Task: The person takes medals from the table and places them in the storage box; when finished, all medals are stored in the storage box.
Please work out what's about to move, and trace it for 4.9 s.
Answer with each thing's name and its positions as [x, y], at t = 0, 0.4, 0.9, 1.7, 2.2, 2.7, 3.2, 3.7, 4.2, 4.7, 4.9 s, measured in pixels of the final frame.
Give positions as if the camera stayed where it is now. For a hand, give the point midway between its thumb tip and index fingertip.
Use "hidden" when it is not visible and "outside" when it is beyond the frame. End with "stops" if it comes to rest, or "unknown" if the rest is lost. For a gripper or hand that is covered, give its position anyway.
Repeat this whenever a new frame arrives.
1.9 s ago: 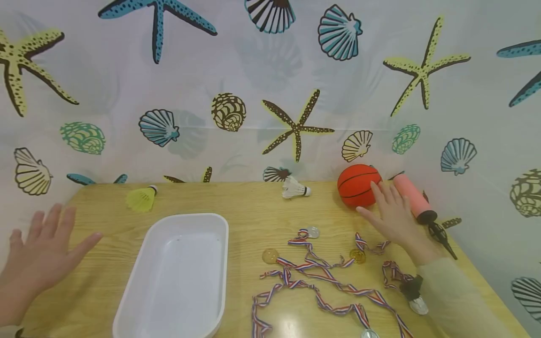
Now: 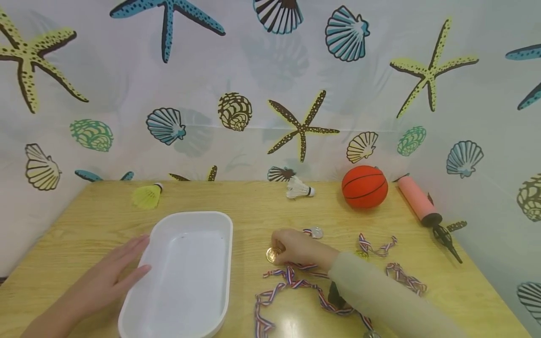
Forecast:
bronze medal with striped ribbon: [273, 254] [276, 254] [291, 211] [277, 127] [200, 64] [150, 79] [145, 126] [172, 204] [169, 230] [170, 248] [173, 250]
right hand: [261, 247] [262, 240] [280, 204] [268, 127] [204, 75] [163, 89] [155, 131] [174, 198] [170, 220] [174, 237] [176, 238]

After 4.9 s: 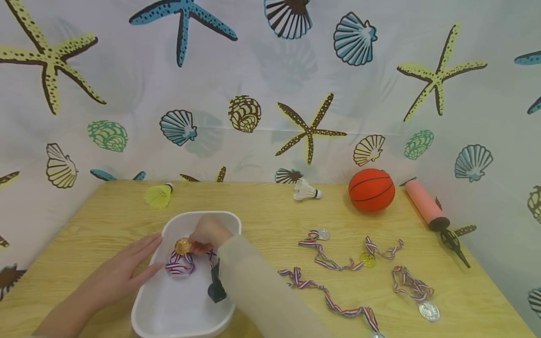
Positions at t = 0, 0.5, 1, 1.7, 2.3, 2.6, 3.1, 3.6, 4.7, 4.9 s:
small silver medal with striped ribbon: [324, 234] [324, 234] [324, 234] [324, 234] [326, 233] [324, 235] [320, 245] [310, 225] [219, 184] [218, 198]
right hand: [186, 236] [184, 233] [207, 203] [300, 214] [302, 227] [305, 226] [302, 235] [292, 216] [215, 180] [213, 193]

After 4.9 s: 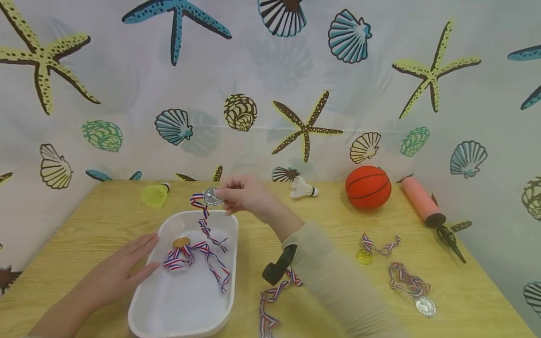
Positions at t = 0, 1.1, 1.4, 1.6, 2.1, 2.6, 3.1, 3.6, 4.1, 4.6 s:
small silver medal with striped ribbon: [213, 197] [204, 232] [205, 237] stops
right hand: [209, 192] [199, 222] [201, 224] [202, 223] [197, 221] [210, 199] [273, 188] [328, 221] [339, 243] [341, 245]

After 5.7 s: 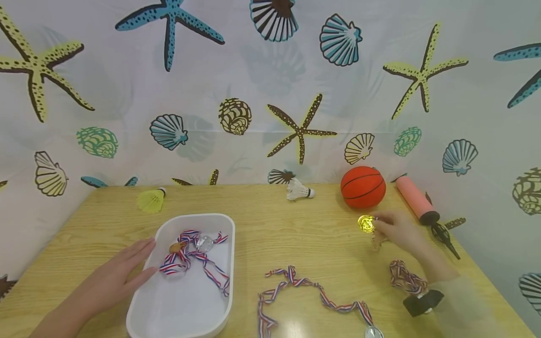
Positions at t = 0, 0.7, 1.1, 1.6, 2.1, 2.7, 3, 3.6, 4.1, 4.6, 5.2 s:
gold medal with striped ribbon: [367, 223] [307, 191] [243, 193] [204, 233] [204, 252] [208, 270] stops
right hand: [347, 214] [296, 186] [239, 186] [202, 220] [199, 239] [199, 252] [202, 250] [198, 235] [229, 246] [251, 310] outside

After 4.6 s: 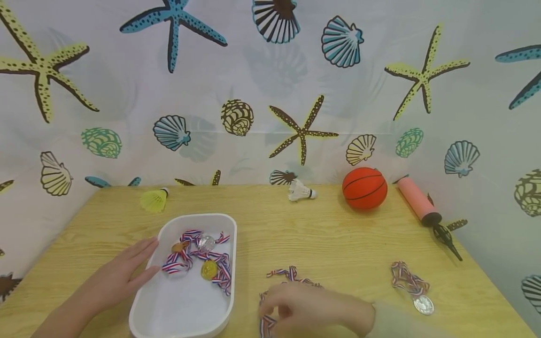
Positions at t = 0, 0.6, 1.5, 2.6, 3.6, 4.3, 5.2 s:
silver medal with striped ribbon: [266, 325] [266, 329] [263, 323] [272, 275] [187, 253] [186, 285] [185, 285]
right hand: [252, 309] outside [256, 330] [268, 253] [195, 226] [180, 259] [180, 252]

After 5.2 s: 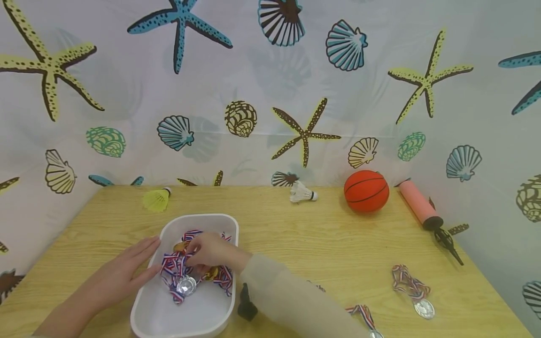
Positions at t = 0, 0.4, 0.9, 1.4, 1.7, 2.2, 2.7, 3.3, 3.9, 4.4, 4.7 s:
silver medal with striped ribbon: [376, 335] [376, 335] [376, 335] [376, 335] [376, 335] [376, 332] [379, 328] [364, 290] [341, 245] [278, 249] [240, 272]
right hand: [182, 252] [186, 243] [227, 232] [292, 251] [322, 279] [343, 300] [347, 296] [342, 261] [321, 224] [262, 227] [226, 248]

